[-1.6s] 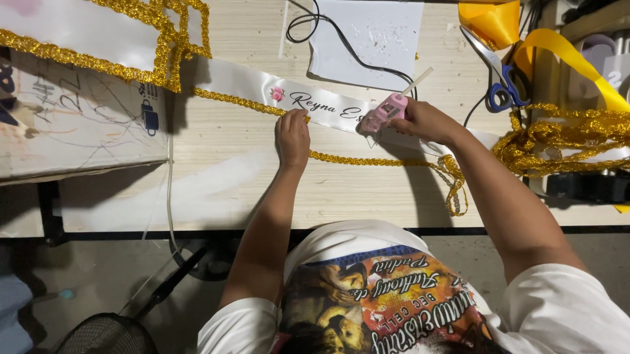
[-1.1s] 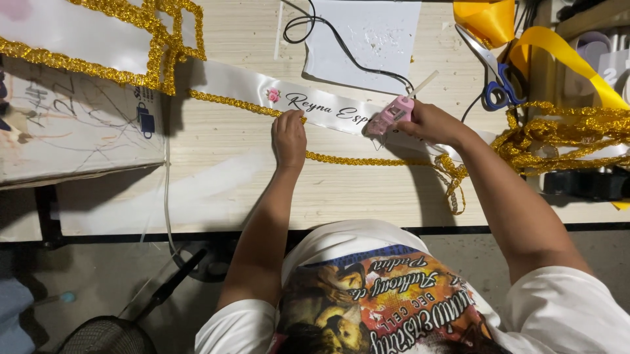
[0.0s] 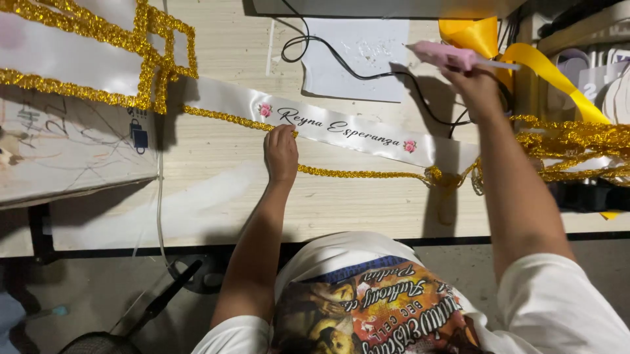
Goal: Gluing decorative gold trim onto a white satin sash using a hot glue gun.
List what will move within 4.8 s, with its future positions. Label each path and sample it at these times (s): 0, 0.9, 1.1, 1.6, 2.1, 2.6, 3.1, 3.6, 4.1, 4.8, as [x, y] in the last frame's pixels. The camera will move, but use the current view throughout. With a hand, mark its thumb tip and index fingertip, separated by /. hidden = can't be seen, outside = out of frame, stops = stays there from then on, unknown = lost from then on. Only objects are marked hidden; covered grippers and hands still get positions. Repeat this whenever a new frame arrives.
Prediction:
pink hot glue gun: [448, 56] [419, 58] stops
gold braided trim: [354, 174] [364, 173] [361, 173] [324, 178] [342, 161] [359, 149] [358, 149] [358, 151] [351, 149] [349, 151]
left hand: [290, 134]/[292, 127] [289, 132]/[290, 125] [287, 134]/[292, 132] [294, 141]/[297, 132] [297, 142]/[301, 132] [294, 141]/[305, 133] [296, 145]/[304, 133] [313, 159]/[315, 139] [311, 159]/[315, 140] [309, 160]/[310, 140]
right hand: [442, 71]/[447, 63] [314, 144]/[308, 146] [300, 136]/[293, 149] [311, 148]/[312, 152] [351, 162]/[348, 165] [375, 148]/[377, 153] [371, 150]/[377, 152] [369, 155]/[373, 152] [343, 166]/[346, 152] [339, 167]/[343, 147]

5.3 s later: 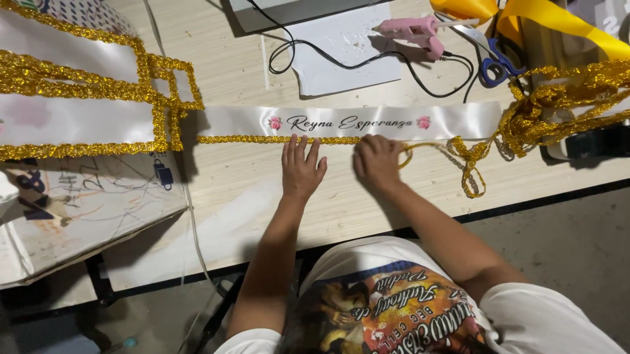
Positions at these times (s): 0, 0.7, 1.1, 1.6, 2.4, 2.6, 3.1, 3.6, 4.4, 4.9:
white satin sash printed Reyna Esperanza: [345, 122] [345, 122] [345, 122] [345, 122] [345, 122] [345, 122] [345, 122] [362, 114] [300, 112] [301, 112]
gold braided trim: [358, 141] [368, 141] [370, 139] [369, 138] [368, 141] [366, 141] [372, 139] [385, 132] [325, 131] [349, 133]
left hand: [324, 157]/[316, 138] [323, 155]/[316, 138] [323, 156]/[317, 138] [323, 155]/[316, 137] [320, 155]/[312, 137] [320, 155]/[310, 137] [320, 154]/[314, 137] [257, 134]/[236, 135] [206, 130]/[192, 134] [336, 139]/[335, 131]
right hand: [354, 155]/[355, 144] [335, 166]/[332, 147] [358, 163]/[356, 146] [377, 160]/[376, 143] [385, 151]/[389, 141] [353, 161]/[352, 145] [376, 166]/[377, 141] [413, 155]/[416, 134] [351, 155]/[350, 136] [375, 137]/[376, 134]

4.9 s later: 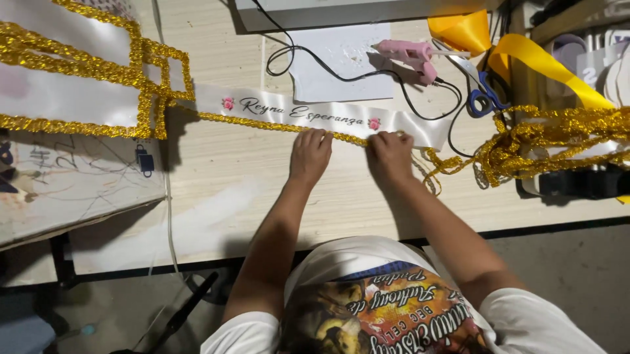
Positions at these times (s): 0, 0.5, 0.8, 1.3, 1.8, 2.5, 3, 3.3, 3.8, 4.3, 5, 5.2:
pink hot glue gun: [411, 54] [411, 54] [411, 54] [414, 52] [415, 53] [366, 114] [358, 111] [353, 109] [346, 110] [347, 111] [365, 114] [369, 114]
gold braided trim: [343, 137] [348, 151] [336, 137] [334, 138] [335, 135] [329, 134] [322, 131] stops
left hand: [329, 141]/[329, 134] [349, 131]/[321, 131] [338, 144]/[328, 134] [337, 147]/[329, 132] [336, 138]/[330, 133] [326, 133]/[322, 132] [318, 131]/[316, 129] [313, 128]/[309, 128] [314, 128]/[310, 129] [316, 130]/[312, 129] [316, 132]/[313, 130] [323, 137]/[315, 130]
right hand: [367, 143]/[368, 141] [381, 198]/[382, 194] [330, 216]/[325, 199] [416, 71]/[429, 55] [425, 66]/[428, 56] [371, 128]/[371, 122] [363, 123]/[369, 121] [357, 121]/[359, 119] [352, 122]/[353, 119] [355, 123]/[358, 117] [373, 126]/[380, 124] [375, 126]/[381, 124]

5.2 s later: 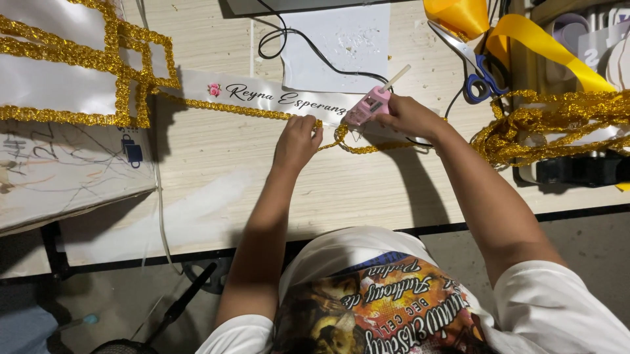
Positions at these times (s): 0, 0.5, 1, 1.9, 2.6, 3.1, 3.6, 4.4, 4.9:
pink hot glue gun: [368, 106] [374, 107] [386, 109] [452, 31] [415, 32] stops
gold braided trim: [318, 124] [319, 124] [319, 124] [320, 128] [321, 126] [324, 130] [336, 137] [346, 134] [346, 132]
left hand: [320, 130]/[312, 122] [330, 152]/[316, 124] [329, 152]/[316, 124] [332, 155]/[317, 126] [332, 154]/[319, 125] [324, 145]/[318, 125] [313, 141]/[321, 127] stops
right hand: [375, 118]/[381, 115] [380, 117]/[384, 115] [392, 120]/[397, 117] [448, 50]/[450, 46] [396, 107]/[399, 103] [343, 167]/[344, 160] [356, 173]/[363, 161] [379, 137]/[385, 144] [378, 134]/[388, 142]

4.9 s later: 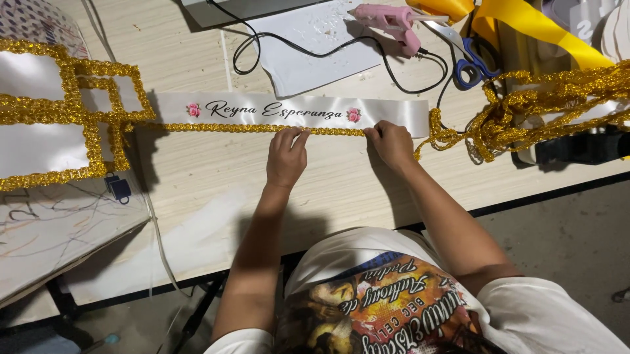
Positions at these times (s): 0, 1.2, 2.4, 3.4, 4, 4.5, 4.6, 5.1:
right hand: [365, 130]/[376, 136] [367, 134]/[371, 127] [340, 146]/[340, 135] [353, 142]/[352, 128] [319, 150]/[316, 132] [347, 151]/[345, 134] [347, 150]/[344, 133] [339, 148]/[343, 127]

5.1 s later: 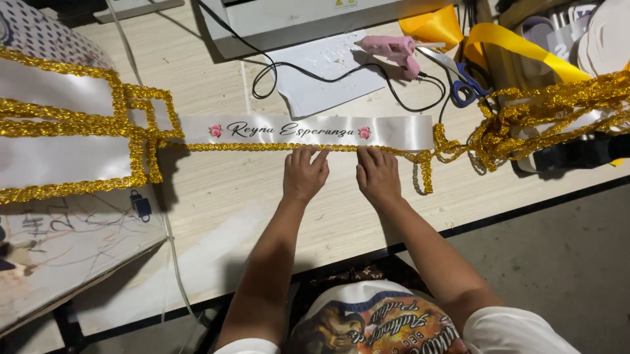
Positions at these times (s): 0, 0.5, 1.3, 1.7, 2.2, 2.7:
white satin sash printed Reyna Esperanza: [287, 130] [287, 130] [287, 130] [287, 130] [287, 130] [309, 127]
gold braided trim: [342, 148] [343, 150] [345, 149] [350, 150] [353, 147] [362, 141]
left hand: [324, 161]/[326, 147] [324, 160]/[324, 147] [332, 163]/[333, 147] [330, 162]/[333, 147] [327, 162]/[327, 148] [315, 159]/[311, 148]
right hand: [358, 166]/[362, 146] [362, 166]/[364, 146] [350, 166]/[348, 152] [369, 168]/[371, 156] [377, 163]/[376, 152] [393, 152]/[392, 143]

